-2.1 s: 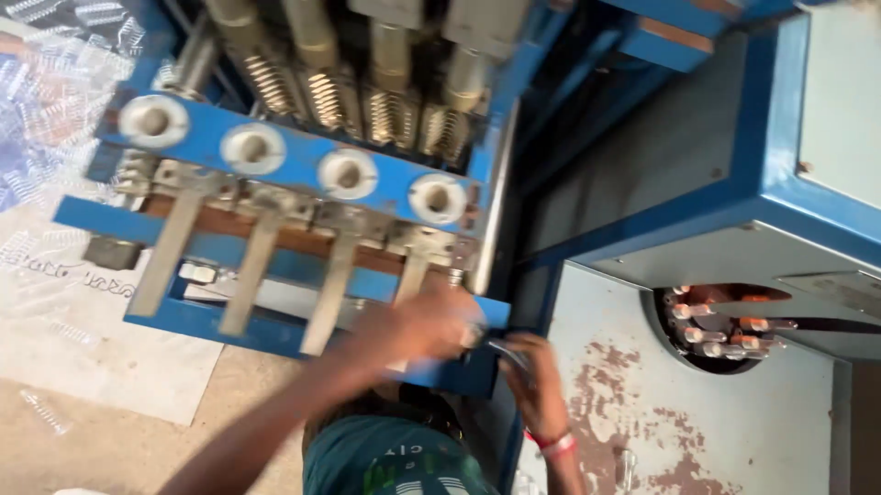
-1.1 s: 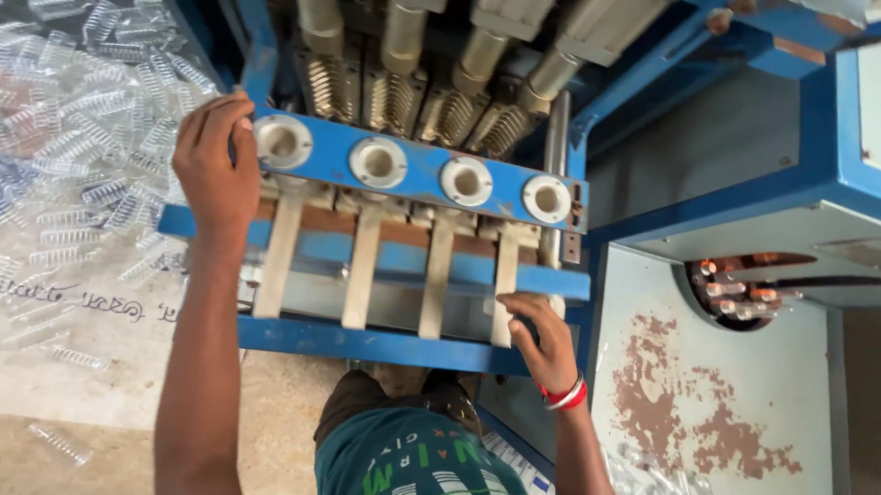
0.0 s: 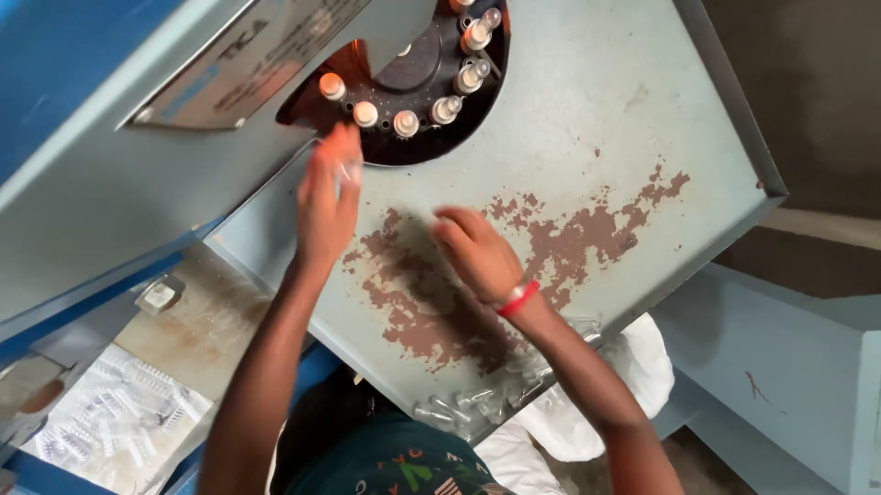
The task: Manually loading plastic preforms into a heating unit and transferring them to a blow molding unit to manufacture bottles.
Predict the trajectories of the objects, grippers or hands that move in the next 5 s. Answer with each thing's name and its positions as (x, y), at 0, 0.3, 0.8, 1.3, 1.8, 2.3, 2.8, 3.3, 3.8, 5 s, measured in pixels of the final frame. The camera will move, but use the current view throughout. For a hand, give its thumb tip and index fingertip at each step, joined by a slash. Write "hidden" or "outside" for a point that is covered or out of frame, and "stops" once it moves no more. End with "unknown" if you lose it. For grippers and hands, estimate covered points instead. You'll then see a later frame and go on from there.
clear plastic preform: (347, 173) (333, 97) hidden hidden hidden hidden hidden hidden hidden hidden
clear plastic preform: hidden hidden hidden hidden (419, 327) outside outside hidden hidden hidden
clear plastic preform: hidden hidden hidden hidden (451, 319) outside outside hidden hidden hidden
left hand: (358, 176)/(355, 152) (346, 118)/(327, 95) (347, 226)/(343, 197) (349, 227)/(346, 202) (348, 256)/(341, 223) outside outside outside/(218, 480) (476, 364)/(481, 351) (363, 178)/(361, 143)
right hand: (439, 244)/(440, 227) (361, 122)/(368, 112) (332, 99)/(322, 86) (347, 83)/(349, 68) (432, 318)/(437, 290) outside outside (284, 492)/(258, 477) (510, 337)/(509, 318) (336, 92)/(330, 86)

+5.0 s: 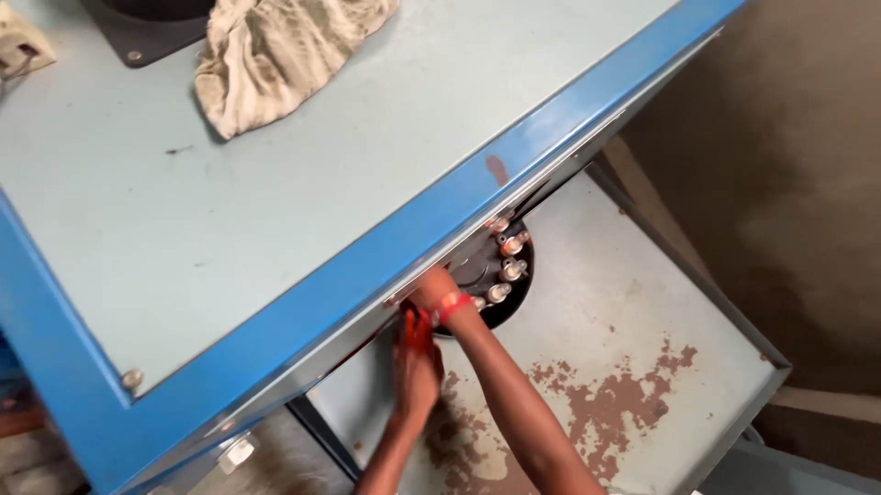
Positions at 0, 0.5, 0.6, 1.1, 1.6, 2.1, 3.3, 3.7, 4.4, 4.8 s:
clear plastic preform: hidden hidden hidden hidden hidden hidden (373, 458) (386, 428) (409, 374) hidden
clear plastic preform: hidden hidden hidden hidden hidden hidden outside (538, 436) (479, 334) (444, 296)
left hand: (430, 342)/(430, 317) (415, 455)/(422, 446) (400, 470)/(409, 458) outside outside outside outside/(414, 480) (394, 416)/(394, 392) (405, 374)/(415, 360) (439, 306)/(432, 294)
right hand: (411, 284)/(407, 280) (417, 247)/(416, 246) (422, 245)/(421, 244) outside outside outside outside/(615, 483) (535, 451)/(537, 421) (489, 343)/(480, 323) (446, 310)/(446, 281)

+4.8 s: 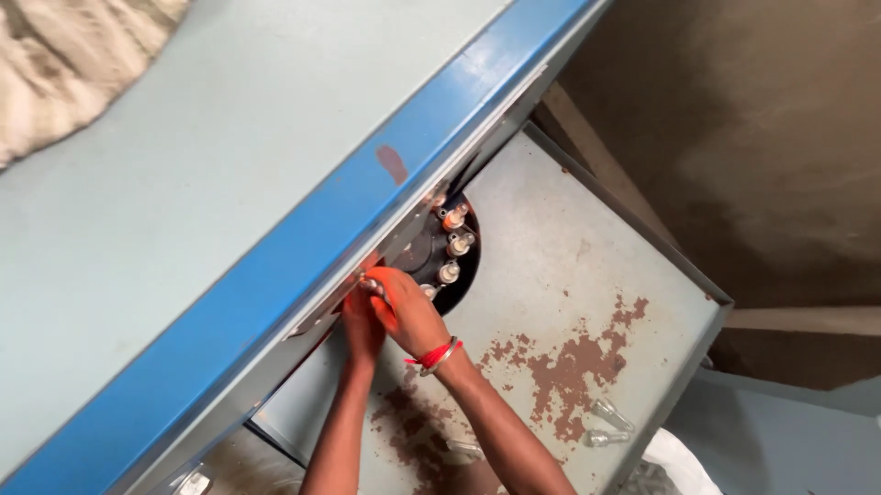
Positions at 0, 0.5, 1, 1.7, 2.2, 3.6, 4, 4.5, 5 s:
clear plastic preform: hidden hidden (388, 481) outside hidden hidden hidden hidden hidden
clear plastic preform: hidden hidden (411, 478) outside outside hidden hidden hidden hidden
clear plastic preform: hidden hidden hidden hidden hidden (434, 368) (372, 303) hidden hidden
left hand: (379, 292)/(370, 280) (377, 409)/(373, 375) (384, 490)/(380, 473) outside outside outside (379, 307)/(368, 290) (382, 299)/(384, 289) (363, 370)/(359, 347)
right hand: (375, 301)/(371, 271) (339, 276)/(334, 271) (397, 481)/(395, 462) outside outside (438, 373)/(435, 358) (381, 305)/(379, 295) (347, 265)/(341, 256) (390, 239)/(388, 233)

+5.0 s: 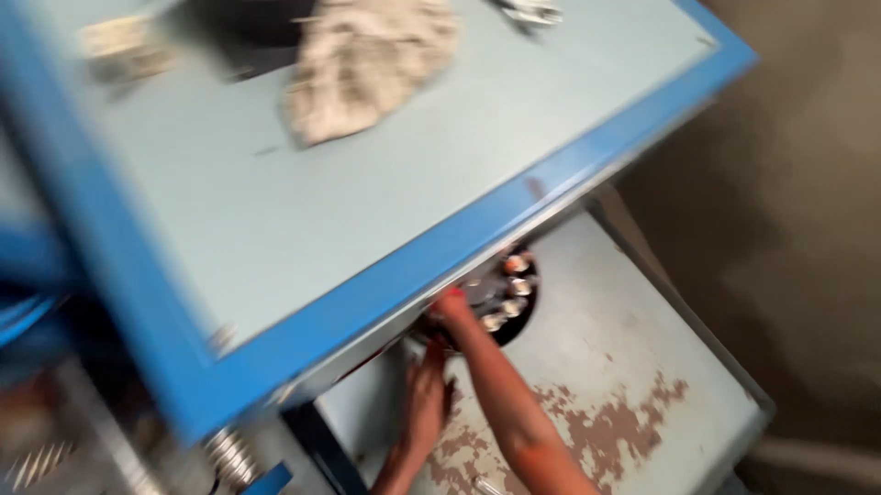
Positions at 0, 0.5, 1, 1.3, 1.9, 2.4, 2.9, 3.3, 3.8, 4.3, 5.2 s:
handful of clear plastic preforms: hidden hidden hidden hidden hidden outside outside outside outside (555, 492) (520, 482)
left hand: (443, 377)/(444, 355) outside outside outside outside outside outside outside outside (522, 493)/(524, 450) (458, 332)/(448, 312)
right hand: (468, 278)/(467, 273) outside outside outside outside outside outside outside outside (567, 452)/(572, 432) (441, 288)/(437, 275)

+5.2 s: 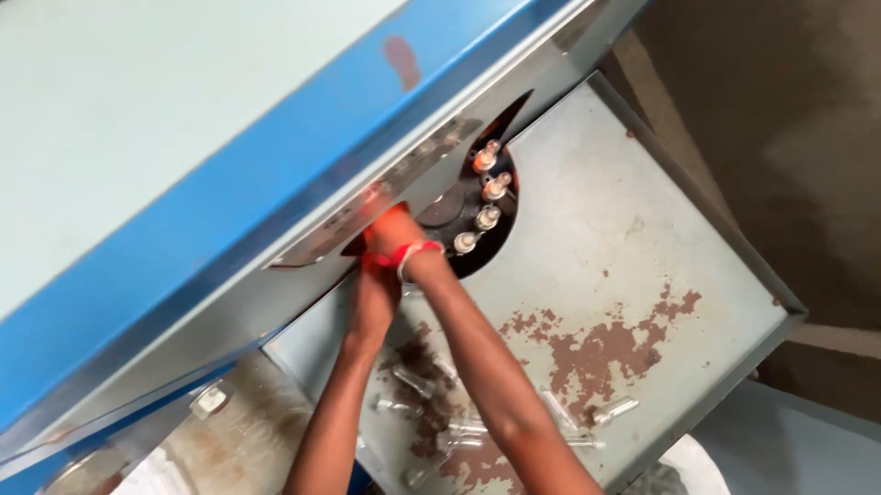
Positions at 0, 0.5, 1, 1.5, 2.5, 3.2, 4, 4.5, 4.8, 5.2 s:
left hand: (398, 270)/(385, 248) (364, 419)/(369, 404) outside outside (404, 240)/(399, 225) (396, 337)/(400, 309) outside outside outside outside
right hand: (367, 223)/(358, 208) (379, 203)/(374, 200) outside outside (412, 251)/(402, 233) (397, 194)/(400, 187) outside outside outside outside

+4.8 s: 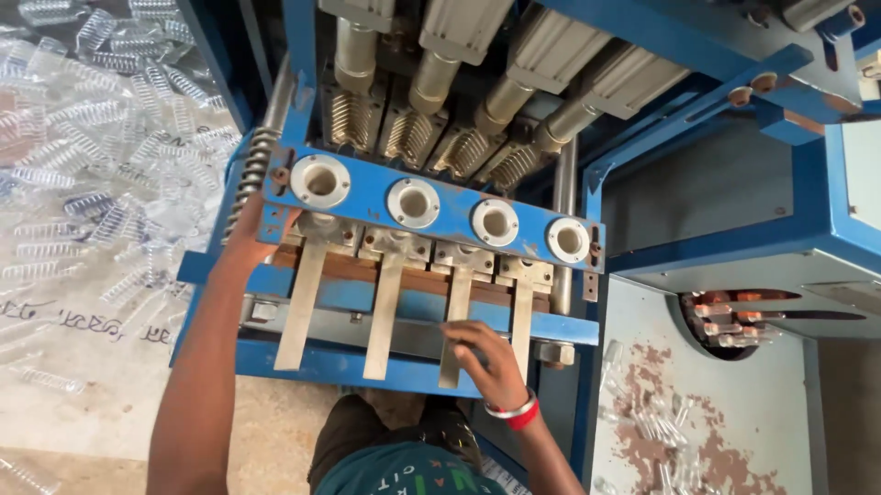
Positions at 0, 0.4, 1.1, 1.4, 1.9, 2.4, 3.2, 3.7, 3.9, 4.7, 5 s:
clear plastic preform: hidden hidden (637, 343) (703, 312) hidden hidden hidden hidden hidden hidden hidden
clear plastic preform: hidden hidden (680, 391) (748, 315) (724, 307) hidden hidden hidden hidden hidden hidden
clear plastic preform: hidden hidden hidden hidden hidden hidden hidden (720, 352) (664, 397) hidden hidden
clear plastic preform: hidden hidden hidden hidden hidden hidden hidden (739, 368) (694, 414) hidden hidden
left hand: (293, 200)/(291, 184) (224, 242)/(231, 230) (638, 370)/(648, 344) (703, 317)/(704, 307) (667, 297)/(661, 295) (649, 347)/(663, 333) (653, 327)/(662, 321) (657, 333)/(667, 324) (661, 398)/(668, 383) (510, 248)/(507, 212) (548, 330)/(554, 321)
right hand: (455, 348)/(448, 332) (540, 386)/(535, 373) (683, 402)/(690, 392) (745, 325)/(753, 314) (720, 320)/(729, 308) (676, 290)/(679, 281) (671, 287)/(671, 282) (728, 359)/(734, 352) (687, 409)/(688, 400) (547, 259)/(567, 226) (591, 392)/(605, 371)

